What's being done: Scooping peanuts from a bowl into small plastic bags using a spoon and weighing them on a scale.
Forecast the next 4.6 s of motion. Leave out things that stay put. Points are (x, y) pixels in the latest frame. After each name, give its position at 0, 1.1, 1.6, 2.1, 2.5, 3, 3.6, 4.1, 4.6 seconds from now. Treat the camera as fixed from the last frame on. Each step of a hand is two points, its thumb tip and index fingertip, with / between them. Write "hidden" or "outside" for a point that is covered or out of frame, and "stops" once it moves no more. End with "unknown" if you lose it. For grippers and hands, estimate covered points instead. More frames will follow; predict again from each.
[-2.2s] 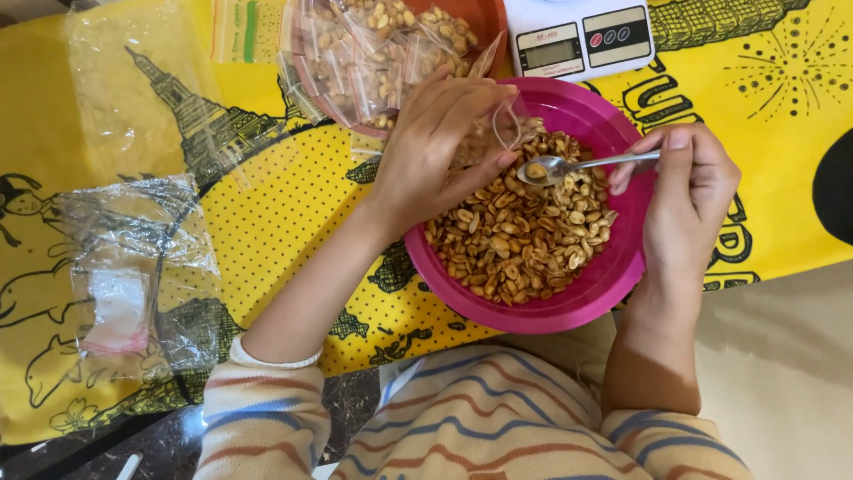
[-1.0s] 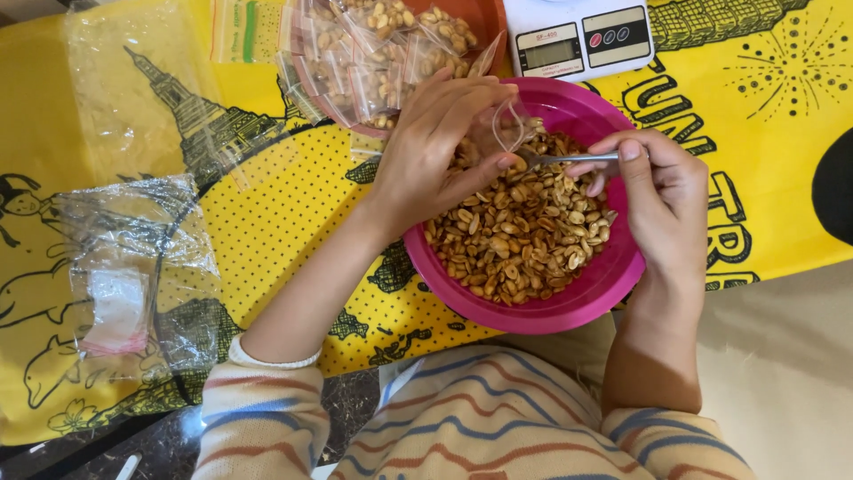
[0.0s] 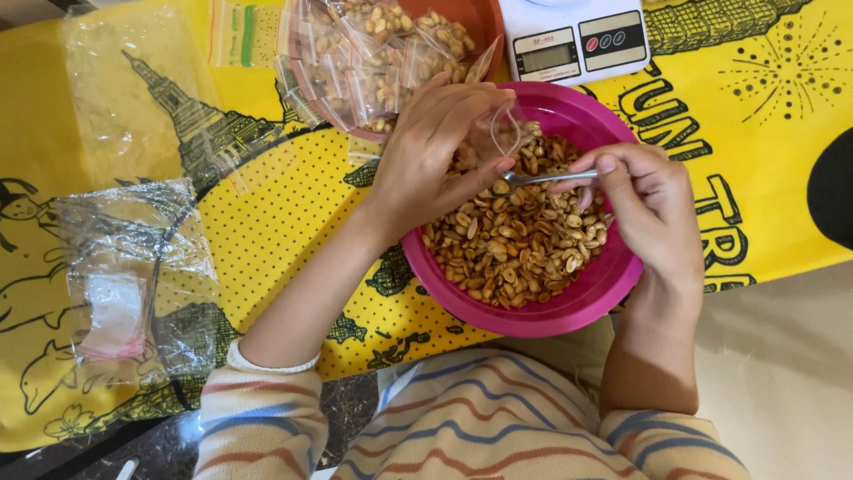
metal spoon: (560, 177) (600, 156) (608, 164) (610, 171) (580, 181) (569, 198) (592, 181) (576, 195) (570, 186)
small clear zip bag: (490, 141) (491, 145) (495, 157) (494, 158) (490, 139) (487, 137) (482, 131) stops
left hand: (515, 160)/(509, 101) (516, 163)/(511, 111) (520, 178)/(516, 128) (520, 179)/(520, 126) (506, 156)/(507, 109) (502, 152)/(505, 105) (492, 146)/(498, 96) stops
right hand: (595, 159)/(570, 165) (692, 137)/(653, 155) (716, 162)/(666, 166) (664, 201)/(643, 179) (629, 158)/(595, 172) (615, 166)/(579, 188) (669, 164)/(625, 177) (629, 152)/(594, 179) (631, 152)/(596, 173)

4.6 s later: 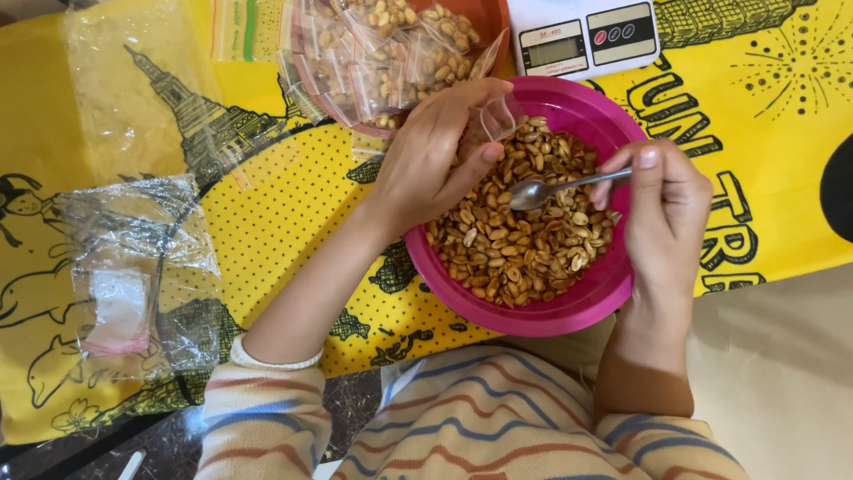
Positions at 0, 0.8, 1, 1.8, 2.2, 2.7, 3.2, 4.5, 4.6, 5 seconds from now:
metal spoon: (577, 183) (586, 184) (586, 193) (570, 198) (601, 188) (630, 171) (601, 180) (592, 158) (586, 160) (601, 160)
small clear zip bag: (488, 127) (489, 127) (489, 128) (492, 130) (498, 153) (504, 166) (502, 164) (497, 140) stops
left hand: (499, 146)/(507, 92) (498, 146)/(508, 92) (500, 146)/(508, 91) (507, 147)/(509, 92) (524, 178)/(525, 123) (528, 184)/(529, 143) (526, 182)/(529, 138) (515, 155)/(516, 114) stops
right hand: (641, 148)/(604, 169) (663, 143)/(620, 171) (663, 144)/(618, 180) (634, 144)/(598, 173) (705, 145)/(657, 172) (754, 171)/(699, 175) (646, 193)/(636, 185) (642, 144)/(611, 148) (627, 146)/(597, 149) (661, 141)/(629, 151)

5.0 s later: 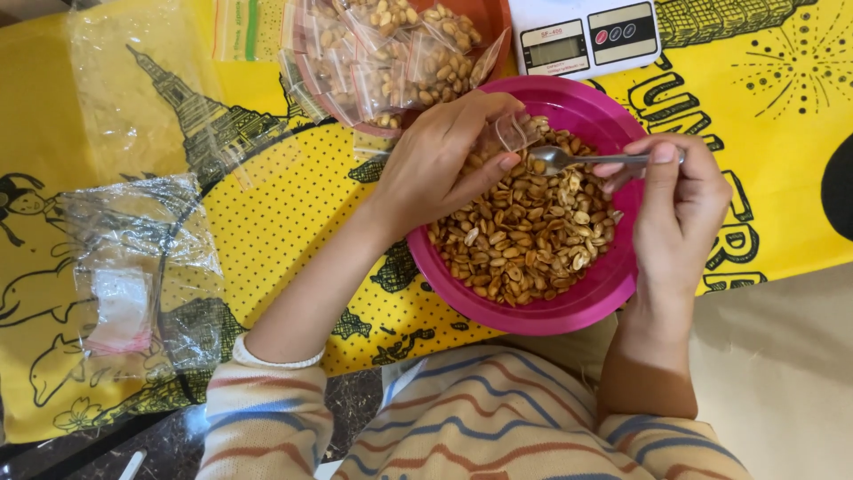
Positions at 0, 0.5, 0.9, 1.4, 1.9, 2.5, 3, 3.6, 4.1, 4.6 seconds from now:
metal spoon: (602, 159) (612, 146) (604, 136) (589, 140) (573, 146) (581, 145) (571, 141) (556, 161) (565, 157) (599, 144)
right hand: (663, 140)/(631, 150) (674, 138)/(648, 142) (669, 140)/(638, 137) (625, 143)/(599, 135) (612, 150)/(584, 148) (626, 145)/(599, 140) (607, 154)/(585, 143) (594, 163)/(569, 157) (613, 147)/(584, 149) (676, 142)/(649, 140)

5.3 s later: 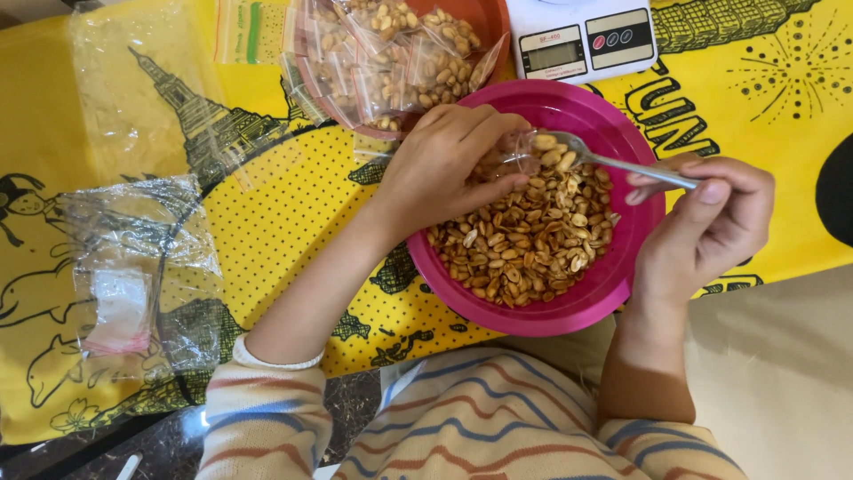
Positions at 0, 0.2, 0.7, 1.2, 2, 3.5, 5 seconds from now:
metal spoon: (621, 165) (618, 175) (619, 183) (641, 177) (602, 186) stops
small clear zip bag: (504, 159) (506, 160) (508, 163) (486, 131) (477, 131) (429, 74) (424, 59)
left hand: (527, 177)/(523, 129) (530, 182)/(527, 133) (528, 185)/(526, 134) (487, 130)/(493, 88) (511, 146)/(499, 94) (410, 79)/(440, 62) (364, 64)/(377, 38)
right hand: (716, 181)/(694, 173) (687, 198)/(675, 181) (681, 218)/(692, 200) (756, 212)/(738, 203) (643, 155)/(635, 152) (635, 156)/(616, 159) (630, 157)/(613, 160)

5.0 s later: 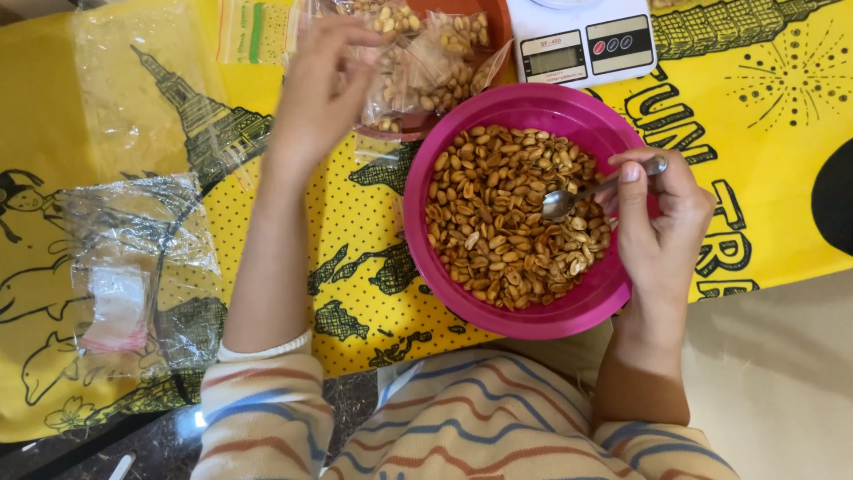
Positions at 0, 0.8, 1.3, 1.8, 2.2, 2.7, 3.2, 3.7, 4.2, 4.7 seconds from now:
metal spoon: (602, 185) (599, 186) (602, 186) (611, 189) (600, 177) (612, 162) stops
small clear zip bag: (248, 159) (263, 158) (264, 165) (297, 148) (466, 166) (540, 179) (564, 151) (552, 161) (570, 169) (564, 166)
left hand: (368, 65)/(381, 39) (281, 157)/(273, 125) (273, 139)/(276, 140) (317, 119)/(323, 113) (482, 126)/(476, 132) (544, 173)/(538, 159) (519, 140)/(510, 93) (563, 220)/(554, 201) (560, 224)/(550, 203) (553, 204)/(550, 203)
right hand: (632, 160)/(614, 163) (626, 159)/(610, 165) (627, 158)/(613, 165) (659, 154)/(666, 138) (639, 157)/(635, 147) (563, 201)/(569, 185) (597, 176)/(599, 184) (563, 203)/(571, 210) (550, 213)/(563, 208) (555, 208)/(565, 214)

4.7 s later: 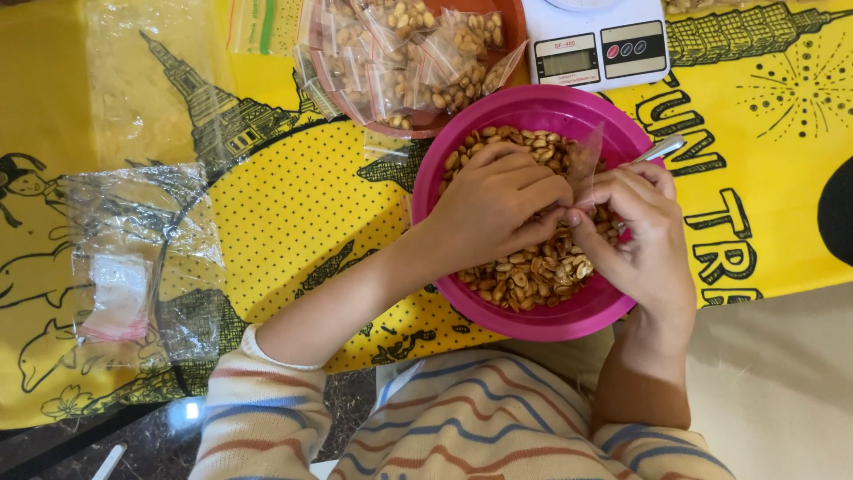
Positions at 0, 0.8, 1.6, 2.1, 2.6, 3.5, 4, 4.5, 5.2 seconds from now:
small clear zip bag: (584, 168) (580, 175) (583, 178) (570, 166) (576, 209) (584, 176) (576, 170) (577, 194) (552, 143)
left hand: (568, 206)/(564, 204) (556, 209)/(552, 209) (558, 214)/(551, 215) (566, 214)/(566, 200) (563, 199)/(573, 192) (542, 156)/(564, 132) (533, 135)/(540, 99) (590, 213)/(605, 170) (562, 158)/(564, 107)
right hand: (567, 210)/(578, 216) (571, 211)/(579, 226) (572, 211)/(581, 231) (580, 202)/(576, 204) (581, 208)/(574, 215) (614, 181)/(597, 169) (605, 188)/(594, 180) (573, 198)/(567, 187) (708, 151)/(701, 145)

